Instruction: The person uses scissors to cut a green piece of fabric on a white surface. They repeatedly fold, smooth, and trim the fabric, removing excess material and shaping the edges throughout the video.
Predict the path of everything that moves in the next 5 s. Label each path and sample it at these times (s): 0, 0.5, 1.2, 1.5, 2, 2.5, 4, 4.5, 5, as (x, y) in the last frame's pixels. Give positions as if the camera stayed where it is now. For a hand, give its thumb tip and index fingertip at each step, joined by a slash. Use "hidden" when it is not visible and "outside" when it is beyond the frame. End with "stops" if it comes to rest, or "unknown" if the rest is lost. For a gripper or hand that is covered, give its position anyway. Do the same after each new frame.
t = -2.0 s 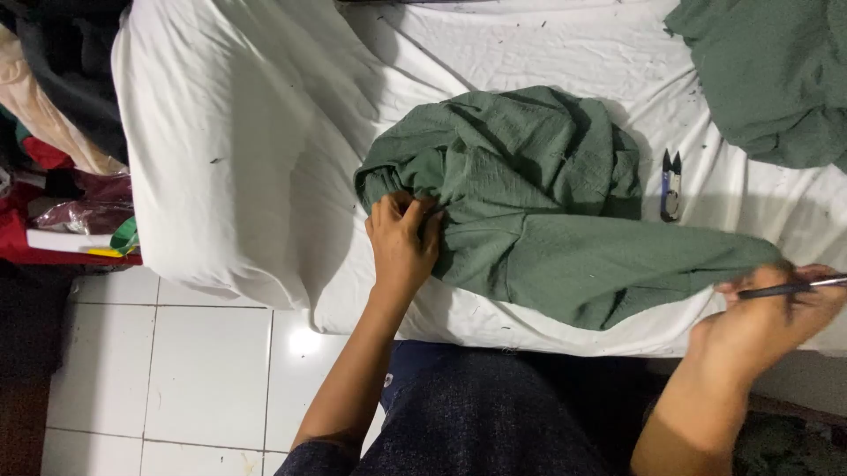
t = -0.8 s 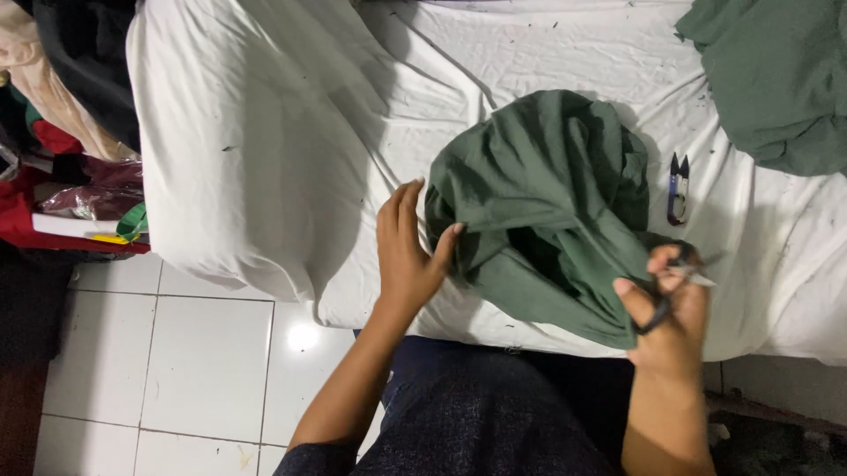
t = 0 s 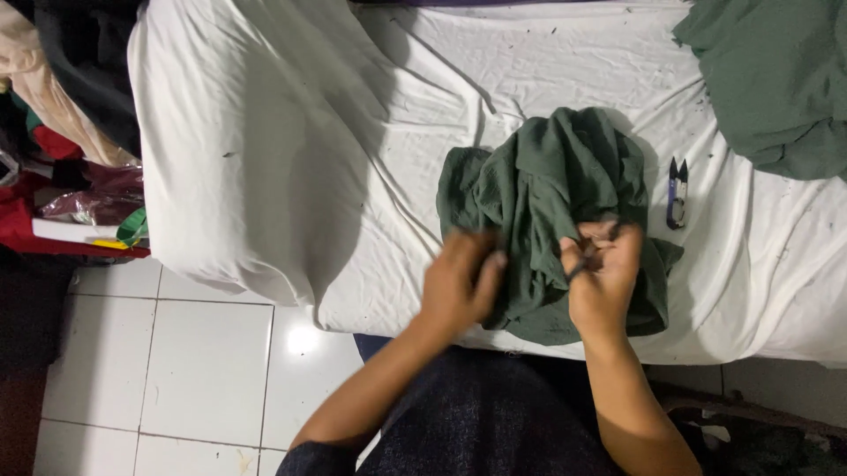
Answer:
green crinkled shirt: (549, 222) (557, 238) (524, 231) (519, 247) (520, 248) (529, 247) (508, 251) (501, 158) (472, 190)
black-handled scissors: (590, 249) (772, 283) (504, 241) (578, 187) (588, 228) (615, 224) (600, 258) (759, 90) (556, 192)
left hand: (503, 258)/(498, 242) (472, 202)/(478, 182) (483, 265)/(485, 250) (472, 249)/(476, 232) (475, 221)/(475, 220) (508, 245)/(508, 226) (465, 304)/(465, 235) (278, 3)/(292, 15) (419, 223)/(411, 146)
right hand: (565, 239)/(595, 234) (694, 278)/(731, 275) (521, 237)/(537, 225) (528, 196)/(561, 189) (545, 205)/(598, 213) (565, 233)/(588, 216) (617, 283)/(630, 250) (718, 113)/(805, 77) (564, 217)/(577, 179)

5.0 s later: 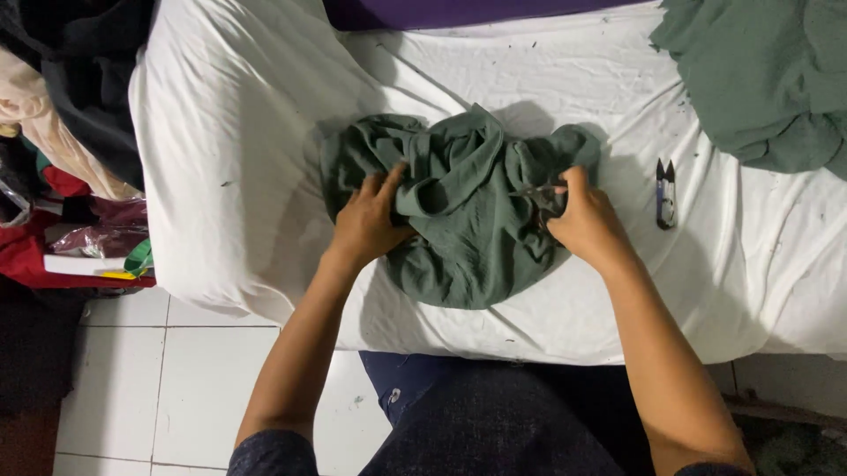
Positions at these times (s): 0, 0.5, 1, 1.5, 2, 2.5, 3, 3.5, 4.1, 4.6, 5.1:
green crinkled shirt: (463, 201) (494, 58) (496, 132) (483, 171) (484, 176) (492, 171) (482, 179) (469, 165) (479, 175) stops
black-handled scissors: (545, 198) (689, 33) (532, 200) (574, 280) (559, 291) (552, 276) (562, 274) (472, 167) (544, 273) (523, 258) (466, 234)
left hand: (415, 236)/(402, 162) (341, 92)/(336, 44) (414, 242)/(421, 229) (384, 286)/(388, 277) (421, 257)/(435, 240) (475, 180)/(470, 181) (415, 274)/(417, 287) (456, 247)/(453, 228) (458, 245)/(458, 225) (450, 235)/(448, 239) (423, 243)/(431, 249)
right hand: (555, 221)/(565, 184) (648, 46)/outside (508, 209)/(551, 188) (547, 285)/(569, 264) (528, 317)/(561, 257) (534, 288)/(557, 266) (542, 277)/(554, 270) (474, 187)/(497, 161) (521, 306)/(527, 276) (501, 271)/(524, 245) (474, 250)/(486, 222)

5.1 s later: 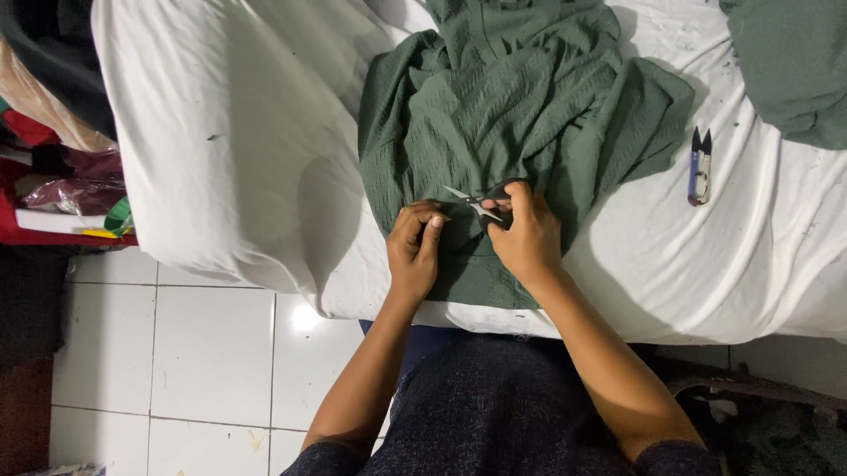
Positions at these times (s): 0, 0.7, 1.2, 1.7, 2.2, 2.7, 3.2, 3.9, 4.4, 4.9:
green crinkled shirt: (503, 139) (501, 140) (503, 137) (503, 139) (506, 139) (508, 136) (512, 137) (504, 160) (501, 170) (504, 170)
black-handled scissors: (479, 205) (547, 227) (526, 268) (520, 269) (492, 262) (488, 248) (492, 259) (554, 246) (621, 255) (605, 262)
left hand: (436, 215)/(444, 221) (472, 224)/(464, 211) (472, 207)/(470, 213) (478, 208)/(477, 212) (472, 209)/(466, 221) (468, 211)/(466, 220) (456, 227)/(456, 235) (430, 265)/(432, 267) (430, 265)/(431, 265) (453, 277)/(438, 252)
right hand: (486, 222)/(502, 192) (516, 236)/(548, 215) (505, 292)/(518, 286) (505, 282)/(500, 298) (486, 269)/(482, 298) (477, 253)/(479, 287) (479, 271)/(486, 294) (539, 248)/(574, 240) (596, 243)/(634, 249) (577, 249)/(615, 256)

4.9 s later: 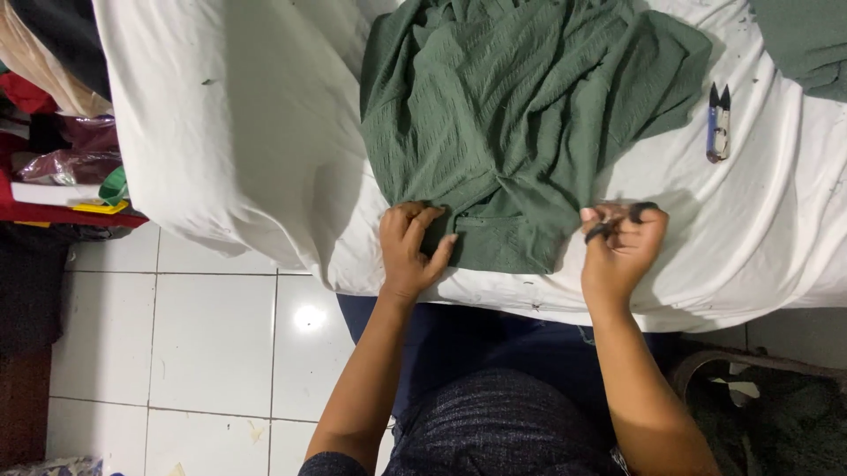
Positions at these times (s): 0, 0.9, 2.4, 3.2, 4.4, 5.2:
green crinkled shirt: (510, 122) (507, 105) (523, 107) (518, 116) (518, 111) (523, 99)
black-handled scissors: (617, 219) (448, 242) (666, 219) (551, 185) (489, 229) (572, 137)
left hand: (457, 234)/(442, 209) (411, 205)/(407, 193) (387, 224)/(398, 211) (454, 228)/(458, 207) (429, 227)/(461, 216) (450, 185)/(447, 152)
right hand: (587, 208)/(627, 212) (460, 234)/(473, 228) (645, 222)/(693, 225) (529, 194)/(559, 176) (496, 232)/(510, 216) (582, 160)/(611, 131)

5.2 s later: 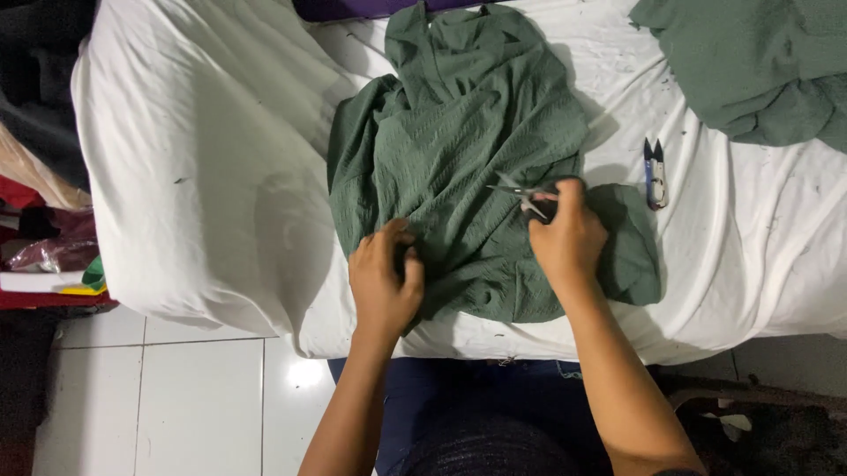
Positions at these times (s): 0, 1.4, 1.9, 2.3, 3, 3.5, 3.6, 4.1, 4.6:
green crinkled shirt: (470, 172) (476, 171) (475, 168) (472, 171) (444, 140) (411, 165) (410, 162) (418, 147) (416, 156)
black-handled scissors: (525, 196) (589, 259) (604, 318) (617, 227) (684, 332) (523, 147) (529, 131) (556, 60) (530, 140)
left hand: (413, 253)/(406, 223) (431, 236)/(432, 218) (430, 234)/(432, 217) (442, 249)/(423, 210) (317, 133)/(279, 93) (416, 269)/(361, 238) (399, 267)/(371, 240) (345, 240)/(342, 224) (375, 250)/(366, 234)
right hand: (538, 216)/(559, 189) (559, 262)/(588, 254) (566, 343)/(590, 317) (597, 234)/(647, 220) (608, 356)/(641, 320) (503, 165)/(538, 145) (514, 143)/(534, 134) (545, 84)/(573, 50) (522, 159)/(545, 134)

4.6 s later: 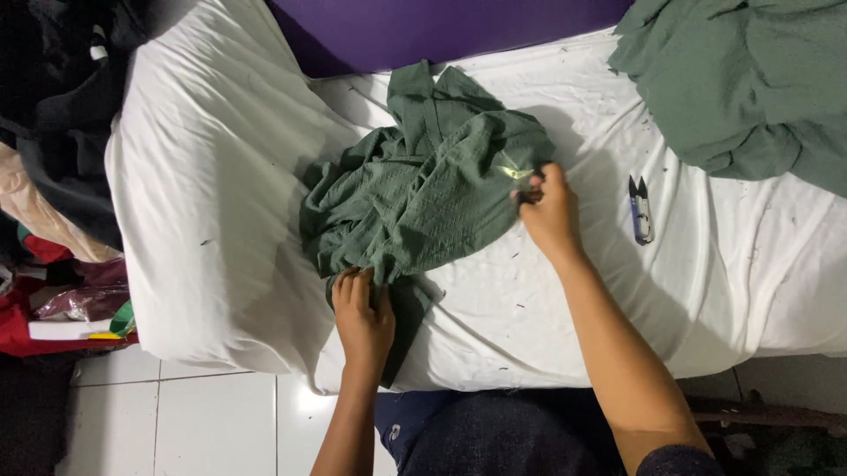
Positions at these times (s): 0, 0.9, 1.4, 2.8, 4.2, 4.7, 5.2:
green crinkled shirt: (417, 198) (422, 189) (442, 184) (451, 197) (459, 230) stops
black-handled scissors: (521, 177) (564, 198) (680, 136) (637, 259) (598, 310) (538, 284) (540, 288)
left hand: (382, 287)/(373, 273) (408, 306)/(365, 264) (299, 282)/(308, 267) (303, 290)/(308, 267) (357, 298)/(359, 284) (340, 291)/(339, 281) (360, 302)/(362, 308)
right hand: (515, 196)/(535, 172) (564, 221)/(589, 194) (666, 171)/(704, 137) (621, 276)/(645, 246) (565, 319)/(607, 271) (529, 294)/(555, 273) (524, 295)/(552, 282)

